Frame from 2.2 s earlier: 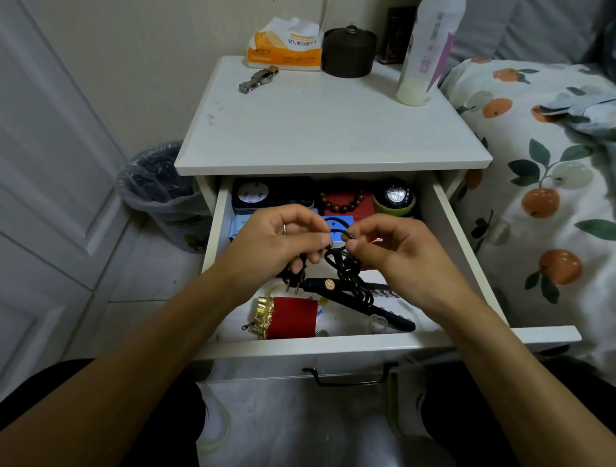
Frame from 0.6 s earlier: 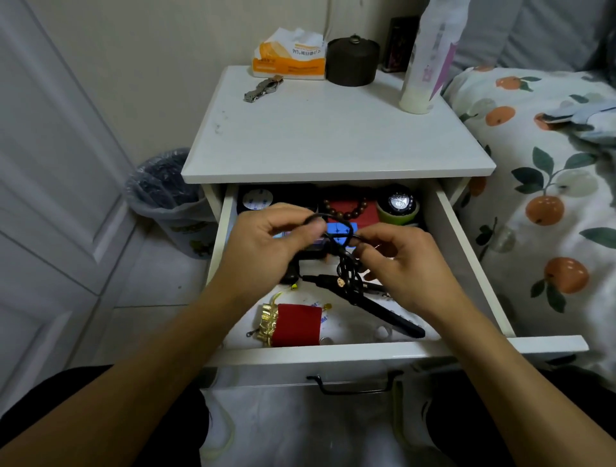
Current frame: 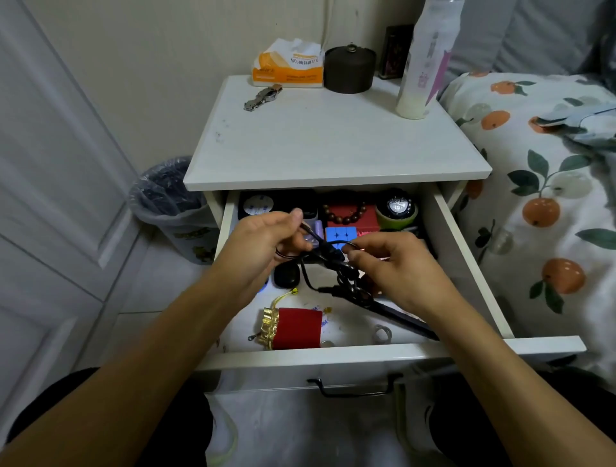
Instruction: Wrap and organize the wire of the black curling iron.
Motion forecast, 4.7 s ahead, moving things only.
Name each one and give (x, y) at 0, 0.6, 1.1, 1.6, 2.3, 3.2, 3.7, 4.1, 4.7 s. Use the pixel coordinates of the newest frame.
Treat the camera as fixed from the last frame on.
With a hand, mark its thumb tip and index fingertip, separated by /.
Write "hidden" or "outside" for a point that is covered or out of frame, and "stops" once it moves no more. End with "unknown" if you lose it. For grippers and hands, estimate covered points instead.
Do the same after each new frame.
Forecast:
black curling iron with cord: (356, 294) (364, 302) (365, 299) (364, 291) (355, 300) (359, 308) (349, 301) (343, 302) (350, 307)
left hand: (299, 213)/(307, 240) (294, 221)/(308, 225) (302, 231)/(305, 243) (330, 266)/(326, 225) (332, 264)/(312, 277) (350, 239)/(346, 277) (334, 251)/(337, 272) (325, 255)/(330, 248) (323, 262)/(332, 261)
right hand: (350, 249)/(341, 252) (351, 255)/(350, 264) (366, 243)/(361, 250) (361, 238)/(349, 235) (372, 240)/(361, 231) (390, 228)/(380, 239) (398, 244)/(390, 252) (354, 298)/(337, 276) (354, 254)/(344, 256)

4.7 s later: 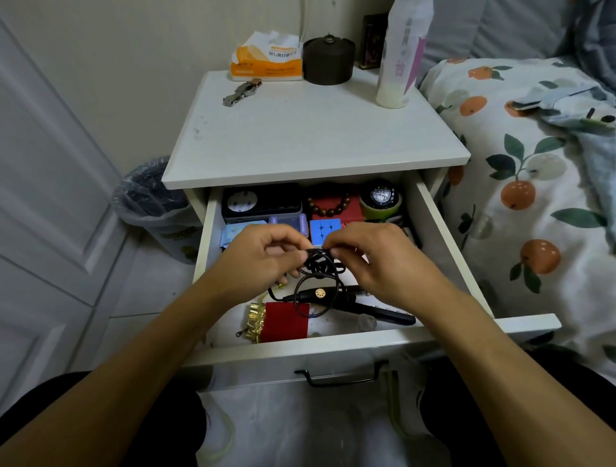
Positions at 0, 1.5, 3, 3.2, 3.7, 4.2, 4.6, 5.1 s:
black curling iron with cord: (332, 298) (343, 286) (350, 283) (354, 284) (344, 286) stops
left hand: (304, 255)/(313, 253) (281, 246)/(290, 254) (301, 238)/(300, 238) (304, 253)/(300, 252) (313, 245)/(316, 231) (317, 256)/(318, 231) (320, 246)/(318, 229) (316, 245)/(322, 222)
right hand: (334, 245)/(325, 248) (328, 250)/(317, 242) (341, 232)/(337, 245) (335, 234)/(338, 244) (325, 242)/(328, 252) (340, 234)/(336, 245) (332, 232)/(328, 246) (336, 237)/(333, 242)

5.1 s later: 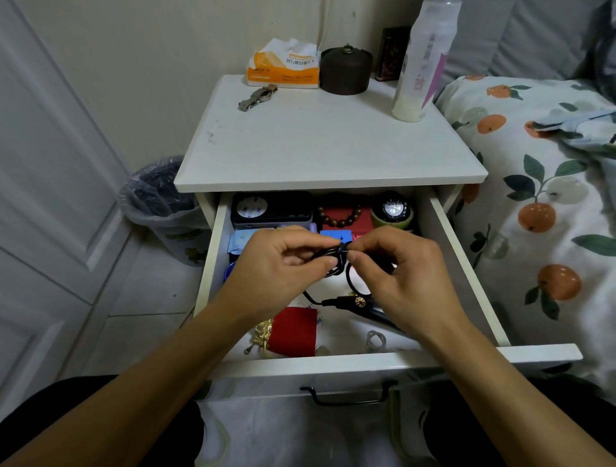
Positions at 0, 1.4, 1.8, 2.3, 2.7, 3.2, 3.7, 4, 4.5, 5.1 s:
black curling iron with cord: (362, 305) (363, 305) (352, 295) (359, 292) (354, 295) (359, 299) (357, 299) (353, 285) (356, 288) (351, 298)
left hand: (331, 259)/(339, 235) (302, 242)/(306, 233) (293, 228)/(299, 219) (309, 240)/(316, 226) (299, 239)/(309, 226) (311, 247)/(320, 241) (310, 240)/(328, 233) (282, 250)/(317, 223) (261, 252)/(279, 223) (263, 233)/(271, 225)
right hand: (352, 252)/(349, 257) (350, 261)/(369, 268) (348, 247)/(350, 266) (342, 249)/(343, 270) (340, 251)/(342, 271) (343, 256)/(335, 247) (346, 249)/(347, 251) (347, 242)/(349, 248) (353, 238)/(360, 251) (346, 247)/(365, 264)

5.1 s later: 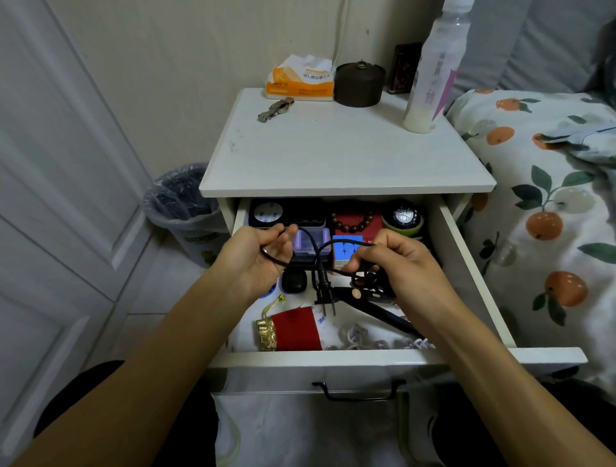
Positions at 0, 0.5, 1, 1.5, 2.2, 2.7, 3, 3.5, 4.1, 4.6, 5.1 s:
black curling iron with cord: (362, 298) (355, 293) (344, 294) (369, 299) (366, 294) (365, 301) (366, 300) (371, 318) stops
left hand: (280, 236)/(288, 228) (296, 225)/(305, 234) (286, 232)/(297, 239) (301, 270)/(301, 284) (325, 243)/(333, 240) (353, 260)/(348, 258) (334, 235)/(340, 228) (326, 229)/(334, 243) (330, 230)/(329, 246) (324, 223)/(327, 241) (334, 231)/(335, 246)
right hand: (358, 250)/(376, 265) (355, 256)/(349, 274) (311, 306)/(320, 306) (367, 235)/(364, 258) (368, 242)/(363, 224) (371, 237)/(360, 233) (379, 234)/(366, 239) (375, 240)/(375, 242) (359, 249)/(358, 228) (353, 249)/(352, 226) (355, 247)/(357, 226)

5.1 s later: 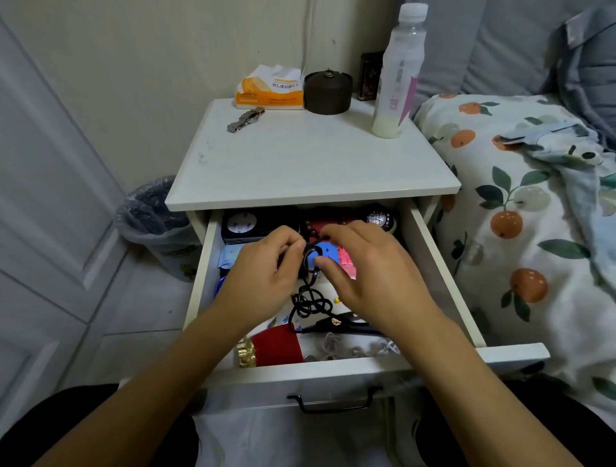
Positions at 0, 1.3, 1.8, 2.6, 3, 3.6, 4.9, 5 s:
left hand: (300, 241)/(302, 255) (266, 243)/(272, 248) (260, 226)/(266, 238) (269, 240)/(273, 236) (285, 240)/(287, 233) (300, 273)/(303, 271) (263, 221)/(269, 222) (279, 236)/(287, 229)
right hand: (321, 256)/(324, 234) (325, 255)/(322, 263) (365, 225)/(353, 232) (313, 276)/(314, 243) (326, 258)/(322, 253) (322, 263)/(323, 278) (318, 265)/(323, 275) (316, 268)/(323, 276)

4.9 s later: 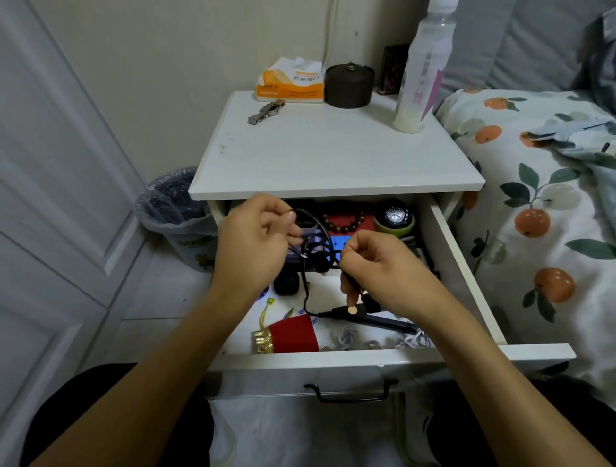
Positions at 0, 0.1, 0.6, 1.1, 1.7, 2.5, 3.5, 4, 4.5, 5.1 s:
left hand: (287, 212)/(294, 212) (302, 226)/(311, 220) (272, 223)/(288, 217) (290, 222)/(304, 220) (308, 259)/(317, 252) (296, 224)/(293, 236) (324, 240)/(310, 260) (296, 239)/(302, 252) (325, 243)/(312, 264) (330, 265)/(316, 276)
right hand: (340, 256)/(345, 267) (338, 259)/(345, 268) (352, 243)/(356, 257) (353, 244)/(353, 259) (366, 245)/(362, 258) (345, 242)/(338, 248) (312, 262)/(320, 257) (369, 250)/(378, 253) (315, 273)/(354, 280) (323, 282)/(335, 278)

